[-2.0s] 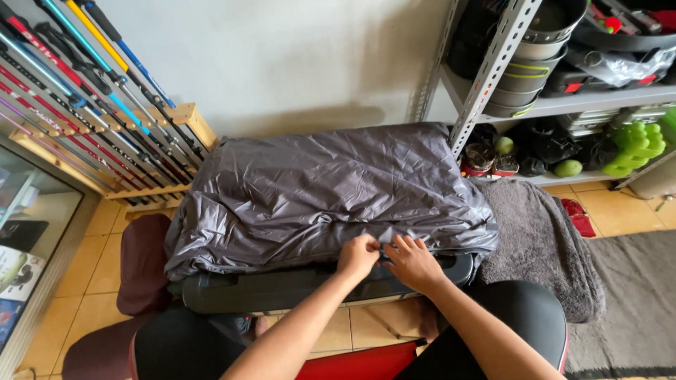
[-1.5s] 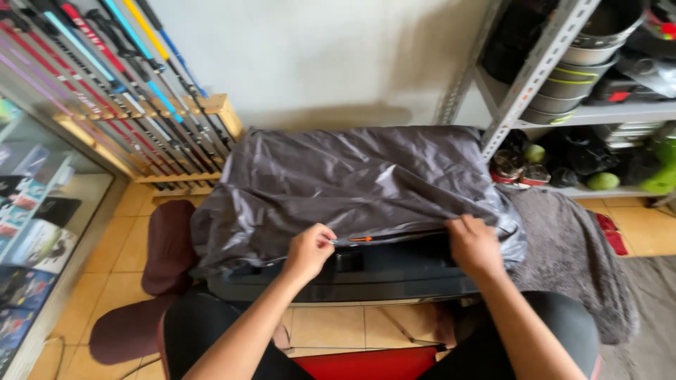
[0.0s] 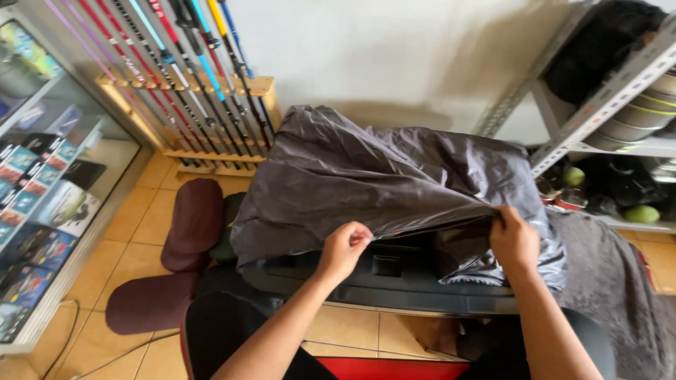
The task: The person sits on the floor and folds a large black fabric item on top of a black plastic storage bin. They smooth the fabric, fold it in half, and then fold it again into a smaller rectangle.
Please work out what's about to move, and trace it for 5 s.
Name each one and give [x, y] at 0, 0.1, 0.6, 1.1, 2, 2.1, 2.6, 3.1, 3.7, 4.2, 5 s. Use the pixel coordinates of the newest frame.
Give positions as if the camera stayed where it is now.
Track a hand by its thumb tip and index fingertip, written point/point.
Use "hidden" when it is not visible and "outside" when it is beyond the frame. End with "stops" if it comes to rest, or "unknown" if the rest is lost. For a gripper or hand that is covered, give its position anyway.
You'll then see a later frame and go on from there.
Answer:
grey sleeping bag with black lining: [391, 188] [395, 185] [396, 196] [393, 190] [396, 209] [397, 215] [418, 99] [399, 187] stops
left hand: [368, 239]/[370, 234] [389, 236]/[391, 232] [401, 244]/[398, 239] [330, 251]/[327, 244] [269, 277]/[292, 276] [266, 267]/[287, 269] [213, 72]/[236, 46] [259, 235]/[283, 223] [344, 244]/[348, 242] [348, 242]/[345, 242] [322, 236]/[321, 235]
right hand: [496, 220]/[495, 212] [522, 227]/[524, 220] [444, 263]/[441, 221] [436, 222]/[434, 218] [522, 287]/[517, 277] [523, 303]/[513, 278] [599, 123]/[600, 72] [525, 248]/[500, 224] [403, 250]/[397, 246] [410, 239]/[403, 238] [402, 235]/[399, 233]

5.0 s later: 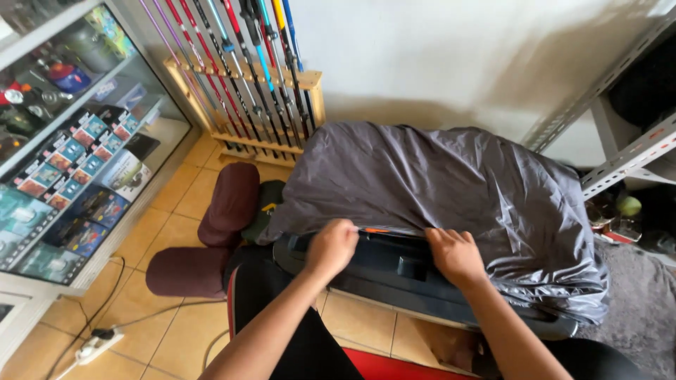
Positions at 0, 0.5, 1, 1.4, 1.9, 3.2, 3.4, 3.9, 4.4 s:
grey sleeping bag with black lining: [435, 195] [432, 207] [438, 196] [442, 196] [441, 205] [461, 210] [461, 205] [461, 212] [455, 215]
left hand: [353, 232]/[353, 231] [325, 230]/[321, 231] [312, 228]/[309, 231] [373, 246]/[371, 248] [376, 255]/[375, 265] [361, 240]/[362, 246] [369, 246]/[368, 252] [386, 262]/[385, 267] [346, 238]/[343, 240]
right hand: [434, 242]/[430, 240] [349, 254]/[348, 215] [426, 216]/[422, 210] [434, 273]/[436, 234] [408, 271]/[405, 264] [448, 274]/[453, 278] [522, 268]/[524, 271] [512, 295]/[509, 272] [401, 256]/[401, 256]

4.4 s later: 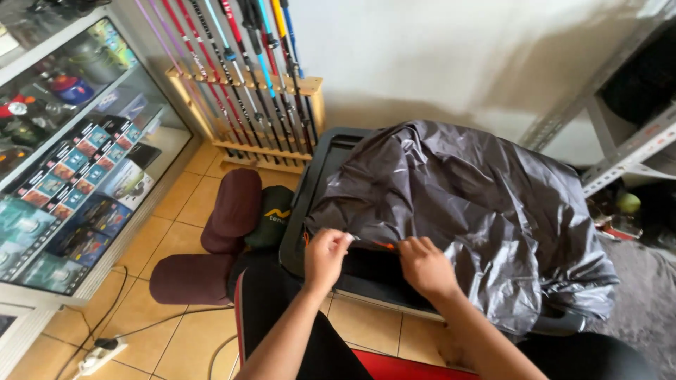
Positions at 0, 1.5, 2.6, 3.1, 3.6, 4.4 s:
grey sleeping bag with black lining: [456, 211] [421, 204] [438, 213] [426, 207] [429, 206] [423, 204]
left hand: [349, 236]/[346, 239] [313, 249]/[320, 232] [321, 255]/[329, 253] [334, 252]/[334, 226] [326, 257]/[340, 252] [340, 263]/[359, 237]
right hand: [404, 254]/[404, 253] [336, 266]/[341, 251] [493, 296]/[496, 253] [493, 296]/[503, 250] [511, 276]/[506, 249] [485, 304]/[497, 276]

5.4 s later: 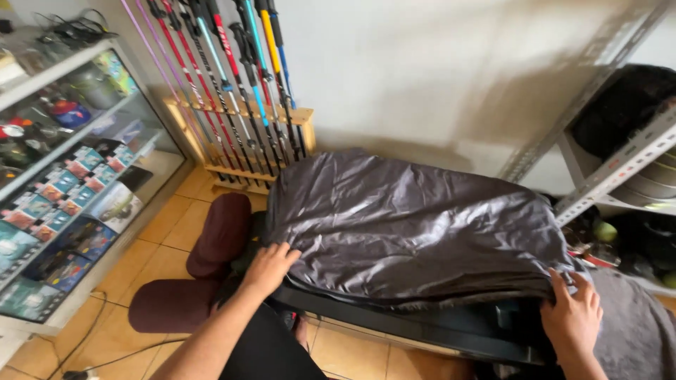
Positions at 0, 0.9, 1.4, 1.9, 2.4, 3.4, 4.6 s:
grey sleeping bag with black lining: [417, 230] [424, 217] [412, 201] [407, 234] [407, 246] stops
left hand: [284, 263]/[296, 253] [251, 153]/[255, 155] [239, 243]/[247, 243] [283, 288]/[306, 270] [275, 301]/[286, 286] [303, 280]/[293, 255] [187, 189]/[198, 186]
right hand: [546, 305]/[553, 271] [606, 228]/[595, 229] [587, 315]/[565, 295] [506, 345]/[510, 324] outside/[540, 361] [533, 335]/[546, 314] [568, 299]/[576, 301]

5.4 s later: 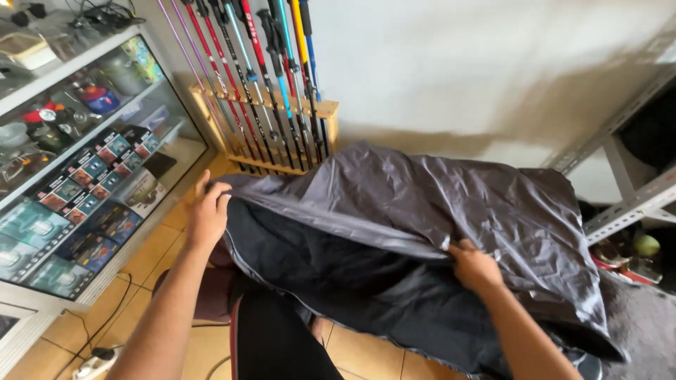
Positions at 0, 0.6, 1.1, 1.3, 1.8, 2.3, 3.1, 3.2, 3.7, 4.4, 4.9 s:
grey sleeping bag with black lining: [417, 248] [424, 247] [411, 222] [415, 243] [418, 251] [410, 251] [422, 259] [422, 256] [425, 251] stops
left hand: [227, 193]/[229, 187] [257, 253]/[254, 241] [313, 141]/[292, 101] [348, 256]/[355, 211] [309, 247]/[318, 239] [396, 321]/[403, 289] [397, 348]/[412, 346] [397, 350]/[412, 346] [530, 304]/[521, 299] [538, 264]/[527, 247] [516, 281]/[516, 268]
right hand: [457, 267]/[446, 250] [576, 329]/[557, 312] [558, 173]/[590, 128] [501, 292]/[514, 252] [564, 313]/[559, 282] [539, 315]/[577, 289] [567, 326]/[619, 311] [577, 324]/[608, 308] [620, 328]/[623, 307] [605, 331]/[612, 319] [569, 289]/[568, 295]

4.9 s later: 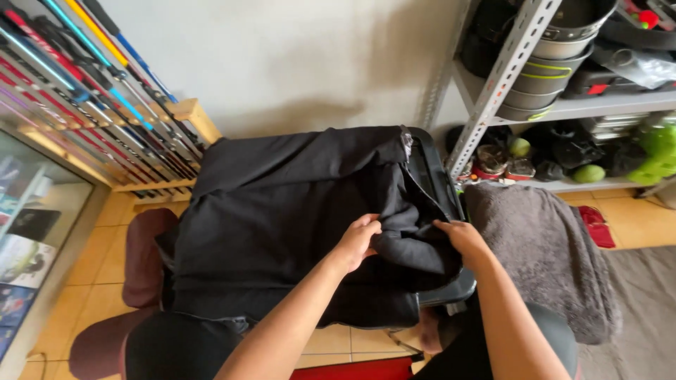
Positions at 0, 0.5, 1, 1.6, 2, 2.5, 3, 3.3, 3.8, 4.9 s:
grey sleeping bag with black lining: [306, 227] [312, 227] [314, 228] [306, 232] [302, 227] [306, 228] [311, 231] [308, 230] [310, 231] [321, 225]
left hand: [382, 229]/[385, 216] [414, 240]/[400, 200] [416, 280]/[415, 270] [391, 212]/[384, 218] [368, 150]/[339, 129] [374, 191]/[366, 167] [396, 224]/[396, 189] [386, 210]/[382, 206] [392, 202]/[397, 198] [279, 291]/[280, 260]
right hand: [431, 220]/[438, 224] [467, 196]/[446, 203] [482, 219]/[481, 220] [448, 220]/[454, 225] [438, 219]/[433, 216] [484, 196]/[465, 198] [472, 205]/[470, 194] [467, 209]/[472, 209] [461, 211]/[464, 201] [427, 256]/[470, 220]

